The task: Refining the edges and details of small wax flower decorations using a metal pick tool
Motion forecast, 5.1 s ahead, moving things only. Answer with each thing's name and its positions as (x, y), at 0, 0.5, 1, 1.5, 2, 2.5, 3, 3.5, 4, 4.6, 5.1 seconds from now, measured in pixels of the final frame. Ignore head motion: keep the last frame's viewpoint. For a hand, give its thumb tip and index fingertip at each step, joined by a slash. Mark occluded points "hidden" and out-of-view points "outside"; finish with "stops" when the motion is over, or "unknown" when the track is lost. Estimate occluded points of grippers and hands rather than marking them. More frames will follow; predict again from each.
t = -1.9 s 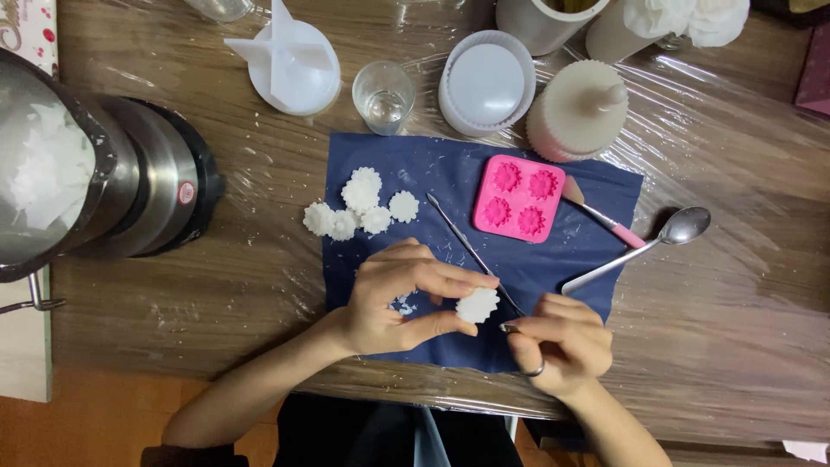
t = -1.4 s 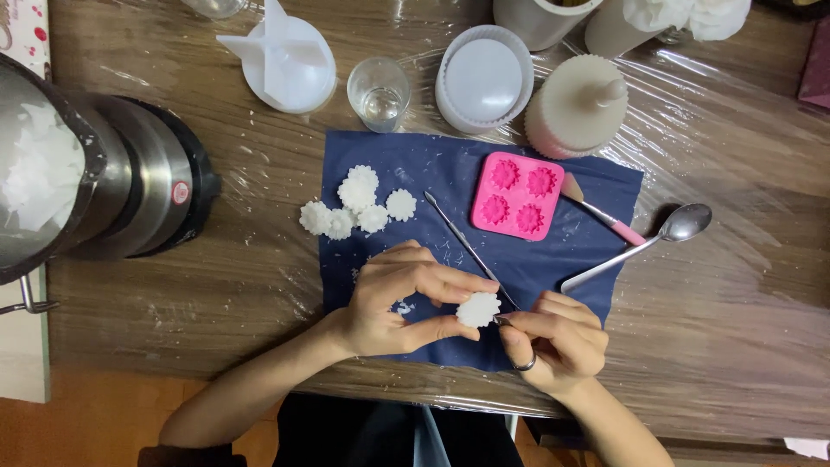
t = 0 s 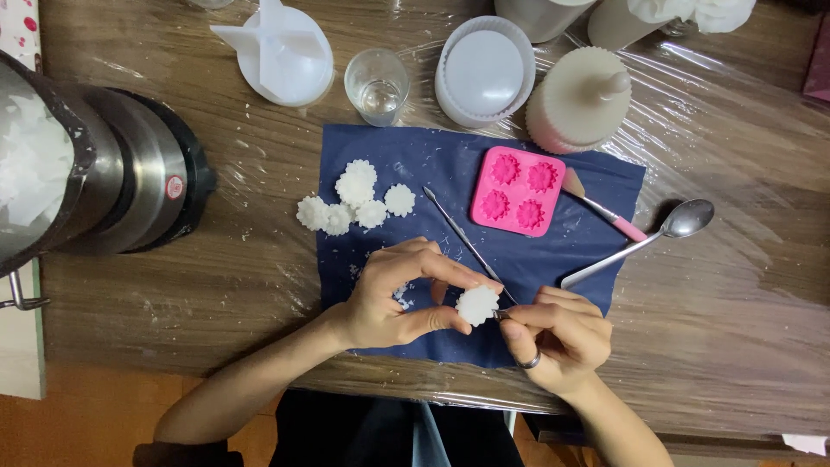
white wax flower: (477, 305) (479, 305) (479, 304) (478, 303) (478, 305) (450, 228) stops
white wax flower: (399, 200) (399, 200) (399, 200) (399, 200) (399, 200) (399, 200) (399, 200) (399, 200) (399, 200) (445, 253) (478, 299)
flat metal blade: (502, 314) (500, 313) (497, 314) (501, 314) (496, 314) (508, 302) (487, 275) (495, 284) (511, 283) (502, 291) (505, 307)
left hand: (474, 328)/(473, 290) (476, 327)/(476, 290) (472, 324)/(477, 287) (474, 325)/(478, 286) (474, 325)/(484, 289) (451, 231)/(466, 202) (476, 283)/(471, 237) (474, 290)/(463, 294) (409, 216)/(402, 190) (450, 272)/(453, 234) (476, 308)/(495, 275)
right hand: (507, 321)/(511, 320) (505, 320)/(506, 318) (507, 321)/(508, 323) (509, 320)/(510, 321) (503, 320)/(506, 325) (511, 309)/(510, 308) (489, 279)/(493, 282) (499, 293)/(498, 290) (515, 287)/(514, 284) (505, 294)/(504, 294) (505, 312)/(506, 311)

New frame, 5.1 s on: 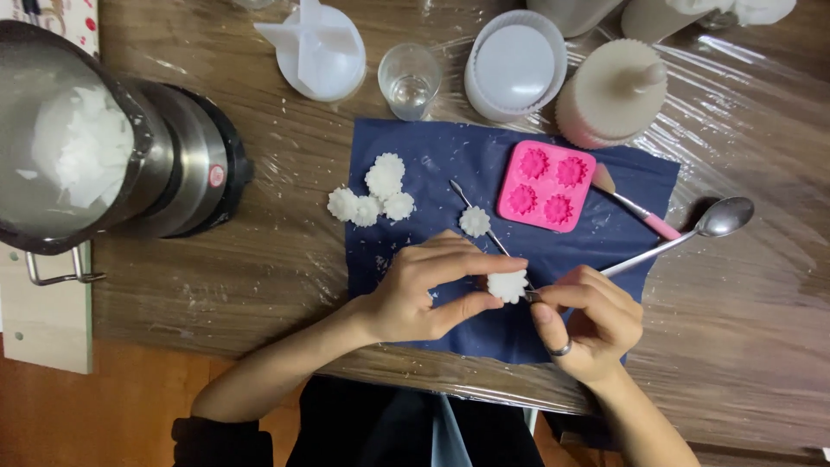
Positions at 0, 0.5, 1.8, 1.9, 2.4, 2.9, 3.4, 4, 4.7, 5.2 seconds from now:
white wax flower: (507, 284) (500, 288) (502, 291) (502, 293) (499, 290) (501, 291) (499, 289) (500, 289) (496, 262) (485, 275)
flat metal blade: (532, 296) (532, 302) (526, 303) (530, 303) (521, 299) (519, 304) (522, 298) (515, 297) (527, 285) (523, 277)
left hand: (503, 294)/(525, 260) (504, 314)/(519, 259) (506, 318)/(520, 264) (506, 321)/(518, 264) (506, 317)/(520, 264) (507, 319)/(518, 261) (504, 317)/(515, 265) (509, 316)/(518, 267) (499, 278)/(503, 246) (489, 257)/(513, 280)
right hand: (532, 301)/(533, 301) (531, 307)/(531, 306) (525, 307)/(527, 304) (529, 308)/(529, 304) (523, 301)/(521, 305) (518, 302)/(520, 313) (524, 303)/(524, 304) (517, 301)/(517, 303) (537, 291)/(529, 287) (525, 283)/(523, 282)

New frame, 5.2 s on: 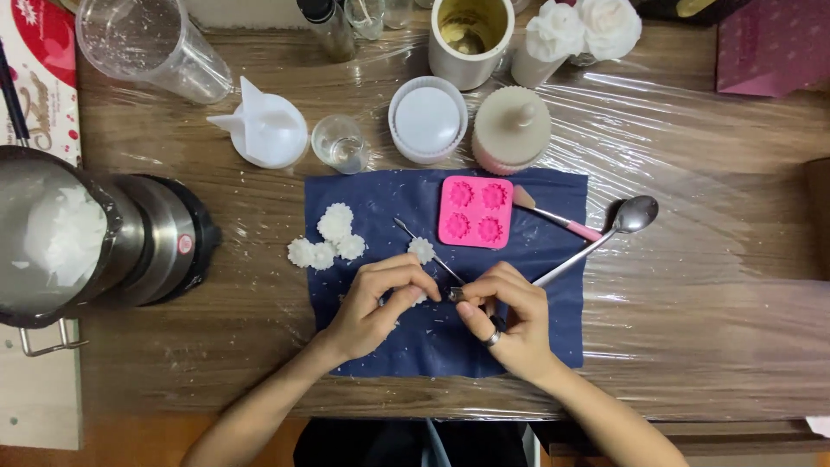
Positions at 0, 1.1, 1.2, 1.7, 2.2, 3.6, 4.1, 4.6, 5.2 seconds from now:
white wax flower: (419, 297) (417, 279) (420, 282) (424, 300) (429, 310) (432, 316) stops
flat metal blade: (456, 294) (471, 289) (461, 294) (459, 322) (455, 326) (475, 327) (456, 327) (472, 329) (473, 327)
left hand: (422, 281)/(444, 298) (423, 291)/(439, 259) (427, 298)/(438, 257) (440, 323)/(424, 283) (445, 334)/(424, 296) (446, 338)/(426, 303) (441, 325)/(419, 298) (445, 329)/(420, 300) (446, 338)/(416, 307)
right hand: (457, 299)/(458, 299) (469, 298)/(469, 283) (467, 301)/(464, 292) (470, 317)/(471, 319) (474, 328)/(469, 325) (479, 319)/(463, 331) (469, 328)/(467, 328) stops

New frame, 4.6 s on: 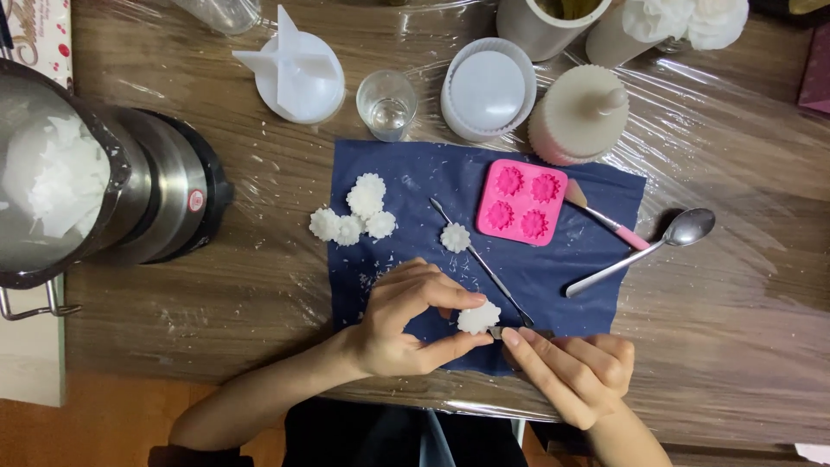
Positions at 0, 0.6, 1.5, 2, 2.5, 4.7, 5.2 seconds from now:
white wax flower: (479, 317) (477, 320) (479, 321) (477, 307) (471, 298) (440, 287) (443, 287)
flat metal blade: (516, 333) (518, 331) (516, 332) hidden hidden (479, 324) (482, 325)
wooden desk drawer: hidden hidden hidden (746, 465) (746, 465) hidden (682, 437)
left hand: (496, 334)/(476, 301) (493, 343)/(468, 307) (491, 347)/(471, 310) (491, 328)/(484, 288) (480, 309)/(475, 286) (454, 295)/(447, 274) (456, 296)/(450, 273)
right hand: (516, 330)/(513, 334) (517, 328)/(507, 334) (516, 332)/(503, 335) (529, 373)/(507, 334) (528, 351)/(527, 340) unknown

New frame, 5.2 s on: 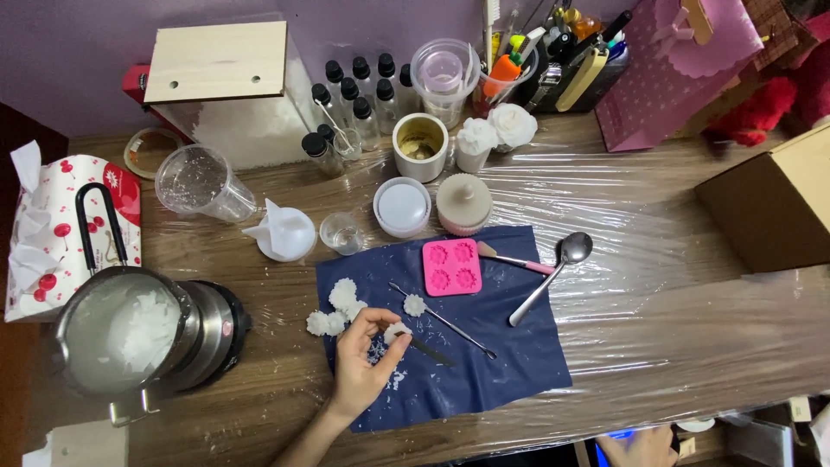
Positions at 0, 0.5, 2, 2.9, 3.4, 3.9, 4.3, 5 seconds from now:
wooden desk drawer: (707, 444) (707, 450) (669, 436) (613, 429) (613, 429) (613, 429) (632, 421) (676, 436)
right hand: (593, 430)/(641, 400) (599, 436)/(651, 429) (611, 443)/(624, 456) unknown

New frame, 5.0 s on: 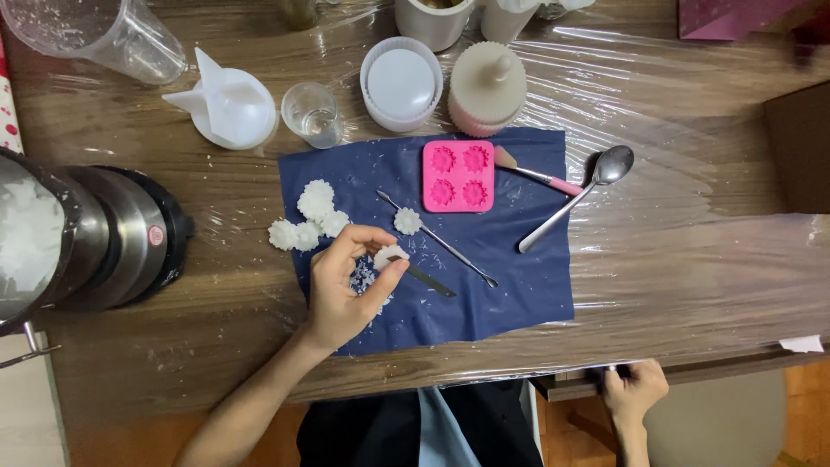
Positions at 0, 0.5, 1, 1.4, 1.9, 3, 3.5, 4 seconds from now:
flat metal blade: (429, 280) (433, 285) (427, 283) (418, 251) (439, 259) (430, 260) stops
wooden desk drawer: (674, 376) (677, 375) (655, 404) hidden hidden hidden hidden hidden
left hand: (402, 262)/(393, 246) (408, 264)/(398, 249) (410, 262)/(404, 247) (404, 264)/(395, 230) (403, 262)/(389, 220) (406, 265)/(392, 227) stops
right hand: (613, 366)/(625, 383) (626, 364)/(627, 381) (452, 288)/(457, 274) (423, 257)/(431, 261) (442, 255)/(443, 257) (436, 265)/(436, 261) stops

